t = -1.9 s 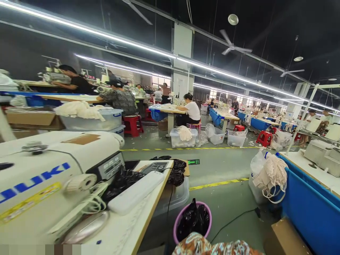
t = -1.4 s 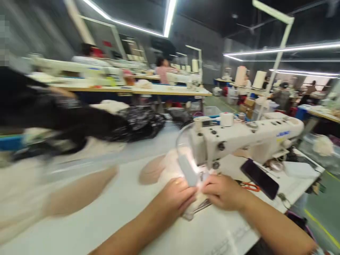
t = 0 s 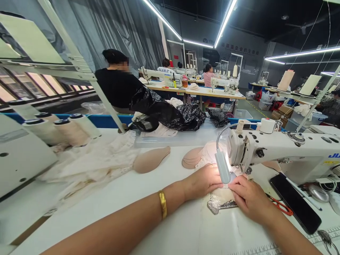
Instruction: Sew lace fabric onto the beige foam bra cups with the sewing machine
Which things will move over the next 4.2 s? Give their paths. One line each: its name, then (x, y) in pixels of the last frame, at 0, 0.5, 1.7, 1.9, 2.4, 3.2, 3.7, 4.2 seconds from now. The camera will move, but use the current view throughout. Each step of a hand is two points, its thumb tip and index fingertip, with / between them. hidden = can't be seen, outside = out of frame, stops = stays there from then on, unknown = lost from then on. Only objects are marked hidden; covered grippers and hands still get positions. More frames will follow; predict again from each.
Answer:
beige foam bra cup with lace: (222, 186) (221, 182) (194, 249) outside (218, 238) (217, 233) (226, 218) (230, 205)
left hand: (227, 182)/(228, 186) (222, 177)/(220, 183) (190, 244)/(199, 217) outside/(224, 233) (205, 217)/(213, 207) (215, 215)/(224, 209) (210, 228)/(215, 242) (208, 214)/(217, 223)
right hand: (236, 192)/(228, 194) (237, 190)/(227, 190) outside/(207, 242) (230, 230)/(224, 204) (228, 233)/(236, 197) (224, 244)/(236, 197) (228, 193)/(227, 206) (237, 189)/(233, 193)

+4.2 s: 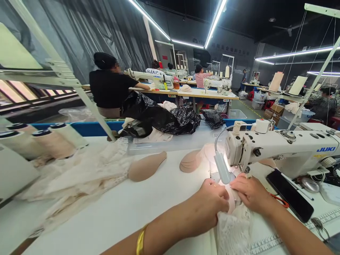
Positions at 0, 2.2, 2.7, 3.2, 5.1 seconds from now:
beige foam bra cup with lace: (231, 204) (227, 190) (227, 188) (222, 184) (224, 181)
left hand: (210, 215)/(219, 222) (217, 191)/(222, 196) (212, 194)/(215, 197) (221, 205)/(215, 201) (211, 186)/(221, 191)
right hand: (236, 188)/(233, 193) (244, 179)/(235, 179) (243, 180)/(236, 180) (238, 187)/(231, 188) (240, 179)/(237, 179)

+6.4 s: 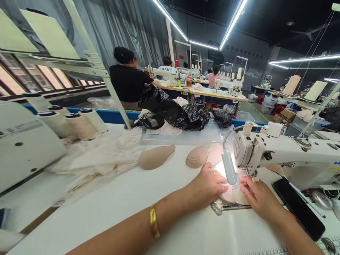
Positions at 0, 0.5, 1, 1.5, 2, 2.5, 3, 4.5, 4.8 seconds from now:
beige foam bra cup with lace: (226, 180) (224, 179) (223, 174) (221, 170) (219, 170) (218, 169) (218, 168) (208, 171) (193, 189)
orange thread snips: (287, 211) (287, 211) (287, 211) (287, 211) (287, 211) (287, 211) (287, 211) (243, 206) (235, 203)
left hand: (214, 190)/(220, 194) (219, 196)/(219, 202) unknown
right hand: (244, 186)/(239, 186) (240, 197)/(236, 203) (240, 191)/(234, 193) (239, 190)/(235, 192) (239, 190)/(234, 192) (243, 187)/(240, 191) (241, 190)/(237, 194) (242, 206)/(242, 204) (234, 203)/(237, 208)

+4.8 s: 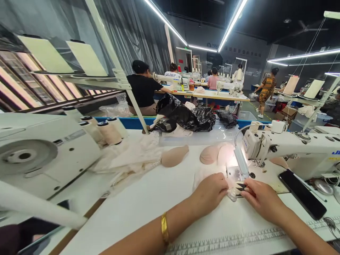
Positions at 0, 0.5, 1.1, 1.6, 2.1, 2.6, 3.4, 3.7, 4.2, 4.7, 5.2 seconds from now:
beige foam bra cup with lace: (208, 181) (210, 183) (210, 182) (210, 182) (213, 180) (237, 194) (238, 188) stops
orange thread snips: (246, 188) (241, 187) (239, 186) (248, 179) (259, 182) (276, 174) stops
left hand: (225, 191)/(221, 198) (227, 194)/(226, 197) (228, 194)/(224, 198) (227, 193)/(225, 198) (227, 189)/(227, 197) (233, 186)/(233, 193) (237, 183)/(240, 188) (237, 181)/(240, 188) (236, 178)/(239, 186) (236, 178)/(237, 187) (239, 184)/(239, 185)
right hand: (244, 191)/(247, 195) (241, 190)/(247, 197) (240, 190)/(245, 196) (244, 185)/(252, 193) (253, 187)/(252, 186) (249, 185)/(245, 189) (250, 181)/(243, 183) stops

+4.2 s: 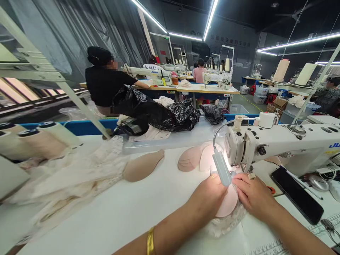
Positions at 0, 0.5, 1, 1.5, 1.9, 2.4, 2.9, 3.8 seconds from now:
beige foam bra cup with lace: (225, 200) (224, 198) (224, 198) (208, 207) (201, 225) (201, 225) (201, 225) hidden
pale pink foam bra cup with lace: (208, 158) (208, 158) (208, 158) (208, 158) (207, 160) (206, 177) (206, 177) (210, 172)
left hand: (223, 186)/(227, 196) (223, 186)/(225, 196) (227, 193)/(227, 195) (212, 208)/(209, 212) (203, 179)/(209, 186) (229, 182)/(225, 192) (229, 179)/(226, 189) (226, 195)/(228, 199)
right hand: (241, 186)/(231, 187) (240, 186)/(232, 187) (241, 186)/(232, 188) (239, 194)/(225, 192) (234, 208)/(216, 214) (231, 221)/(217, 226) (237, 214)/(220, 220) (242, 192)/(229, 190)

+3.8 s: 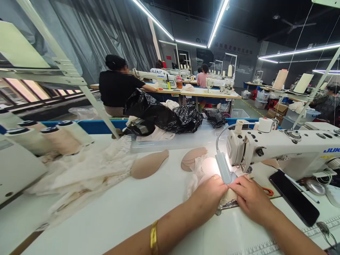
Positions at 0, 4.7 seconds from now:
orange thread snips: (267, 191) (260, 200)
left hand: (226, 195)/(228, 199) (128, 180)/(141, 175)
right hand: (241, 193)/(229, 191) (258, 188)/(253, 188)

